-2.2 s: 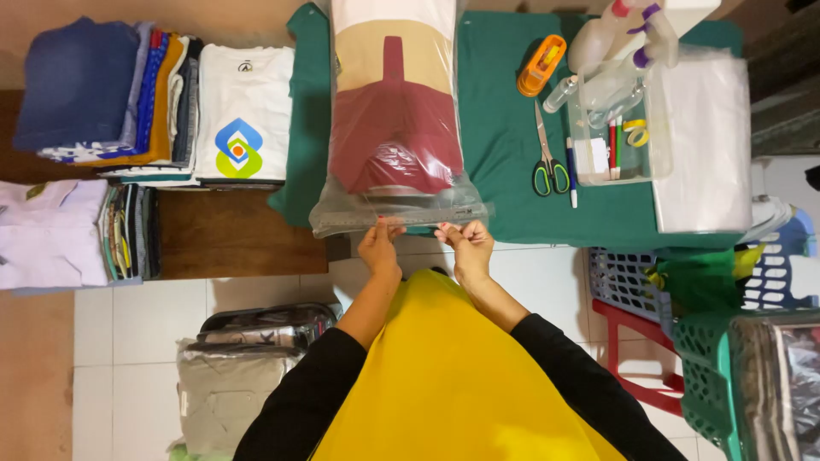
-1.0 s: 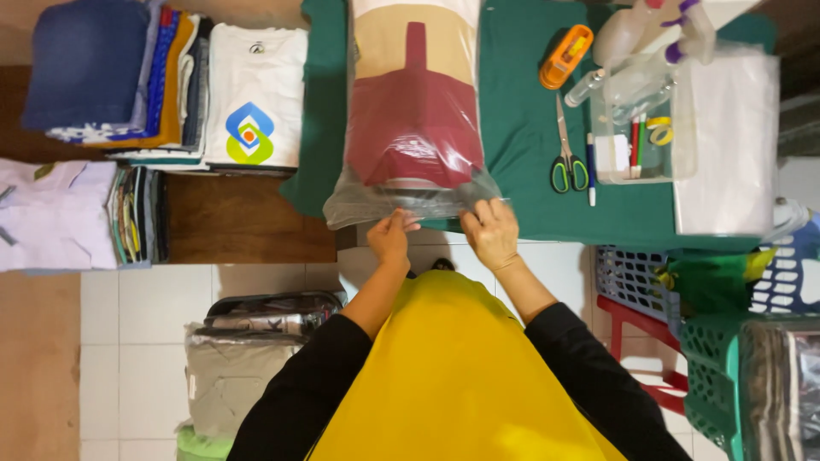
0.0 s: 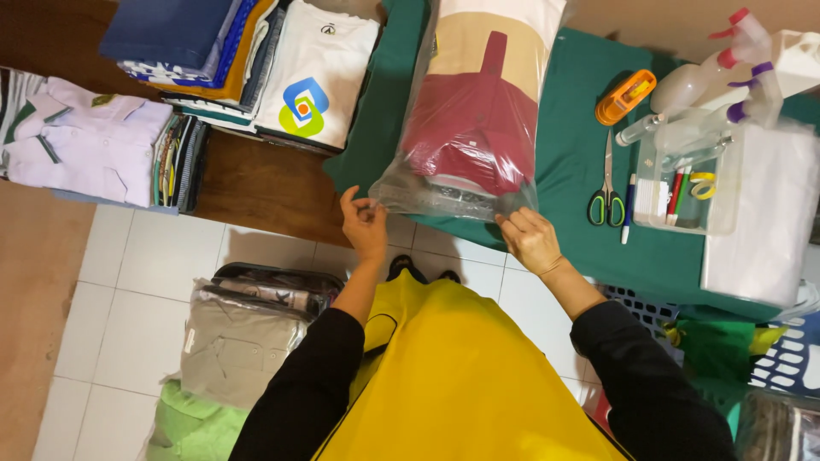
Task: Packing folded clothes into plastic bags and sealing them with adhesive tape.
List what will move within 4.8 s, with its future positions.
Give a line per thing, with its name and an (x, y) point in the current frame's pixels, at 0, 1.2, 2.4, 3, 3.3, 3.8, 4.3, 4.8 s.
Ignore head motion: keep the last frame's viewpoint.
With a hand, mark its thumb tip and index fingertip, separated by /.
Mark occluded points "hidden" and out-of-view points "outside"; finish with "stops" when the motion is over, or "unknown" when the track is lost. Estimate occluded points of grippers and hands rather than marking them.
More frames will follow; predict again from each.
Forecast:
left hand: (380, 205)/(357, 187) (363, 214)/(365, 213) (389, 207)/(391, 208) (391, 211)/(372, 219) (392, 211)/(370, 214) (392, 210)/(393, 202) stops
right hand: (502, 223)/(500, 221) (501, 224)/(496, 218) (499, 225)/(493, 218) (505, 233)/(486, 214) (504, 233)/(485, 211) (500, 231)/(486, 210) (504, 229)/(490, 211) (516, 230)/(514, 223)

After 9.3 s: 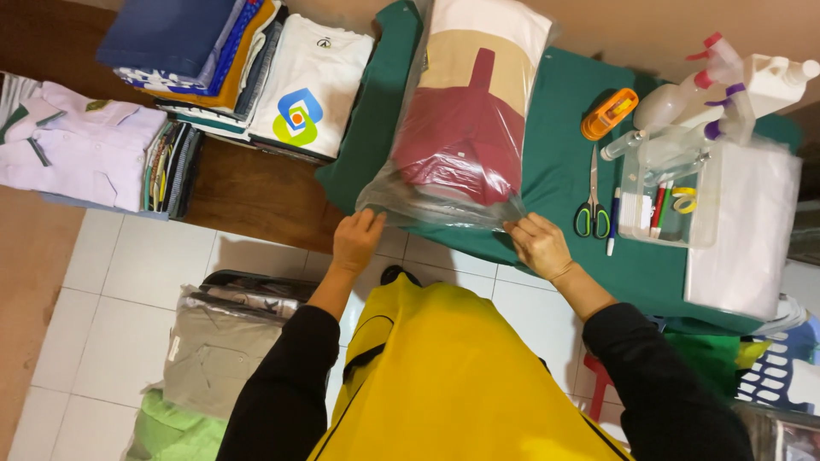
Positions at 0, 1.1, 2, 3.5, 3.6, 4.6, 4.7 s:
right hand: (513, 235)/(505, 224) (516, 235)/(506, 227) (517, 235)/(508, 228) (519, 240)/(509, 232) (519, 242)/(509, 232) (522, 231)/(522, 222) (524, 231)/(525, 221)

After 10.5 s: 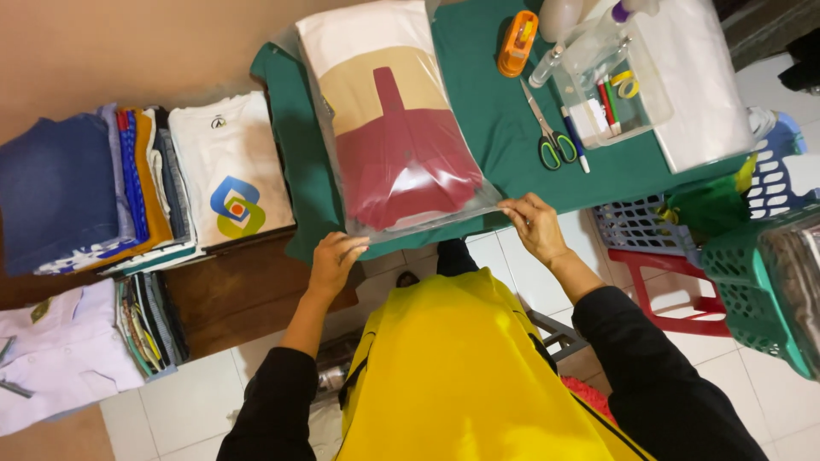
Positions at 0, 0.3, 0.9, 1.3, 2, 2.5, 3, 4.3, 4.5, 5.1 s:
clear plastic bag of folded shirts: (392, 122) (392, 120) (393, 120) (394, 120) (392, 121) (393, 120) (389, 120) (377, 105) (362, 86) (373, 79)
left hand: (363, 249)/(365, 240) (361, 242)/(361, 239) (356, 240)/(358, 239) (354, 238)/(355, 236) (352, 243)/(353, 238) (359, 251)/(365, 240) (358, 252)/(361, 237) (374, 221)/(367, 231) (379, 202)/(369, 215) (393, 191)/(384, 205)
right hand: (506, 211)/(501, 205) (504, 202)/(500, 199) (503, 195)/(497, 194) (511, 199)/(503, 195) (509, 214)/(501, 203) (506, 213)/(496, 200) (506, 213)/(495, 198) (488, 153)/(492, 154) (476, 118)/(479, 116) (492, 112)/(492, 112)

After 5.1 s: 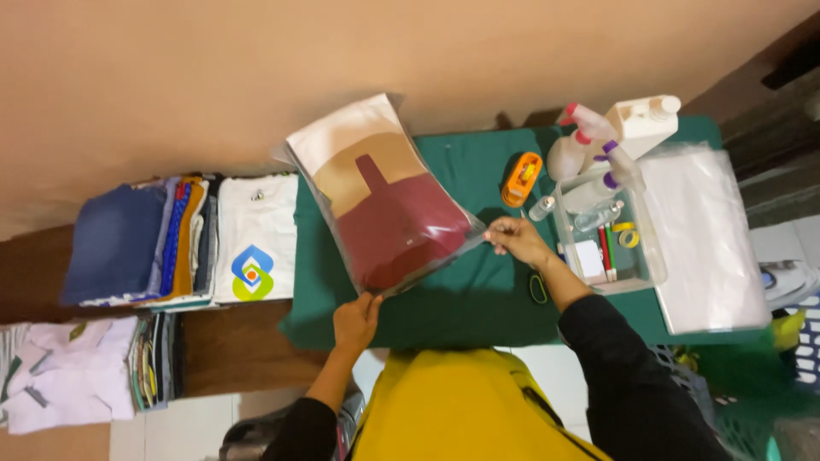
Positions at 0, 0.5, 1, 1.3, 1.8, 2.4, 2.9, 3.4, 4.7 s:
clear plastic bag of folded shirts: (381, 195) (376, 189) (369, 184) (362, 184) (367, 184) (369, 185) (371, 180) stops
orange tape dispenser: (521, 179) (521, 179) (521, 179) (521, 179) (506, 176) (508, 180) (516, 223) (505, 225) (507, 229)
left hand: (380, 297)/(370, 307) (393, 284)/(383, 301) (391, 281)/(381, 298) (390, 279)/(381, 295) (392, 281)/(384, 297) stops
right hand: (486, 235)/(487, 234) (486, 222)/(498, 216) (446, 237)/(451, 227) (491, 231)/(497, 220) (495, 173)/(510, 139) (504, 169)/(509, 151) (513, 220)/(516, 199) (498, 230)/(500, 206) (516, 245)/(526, 243)

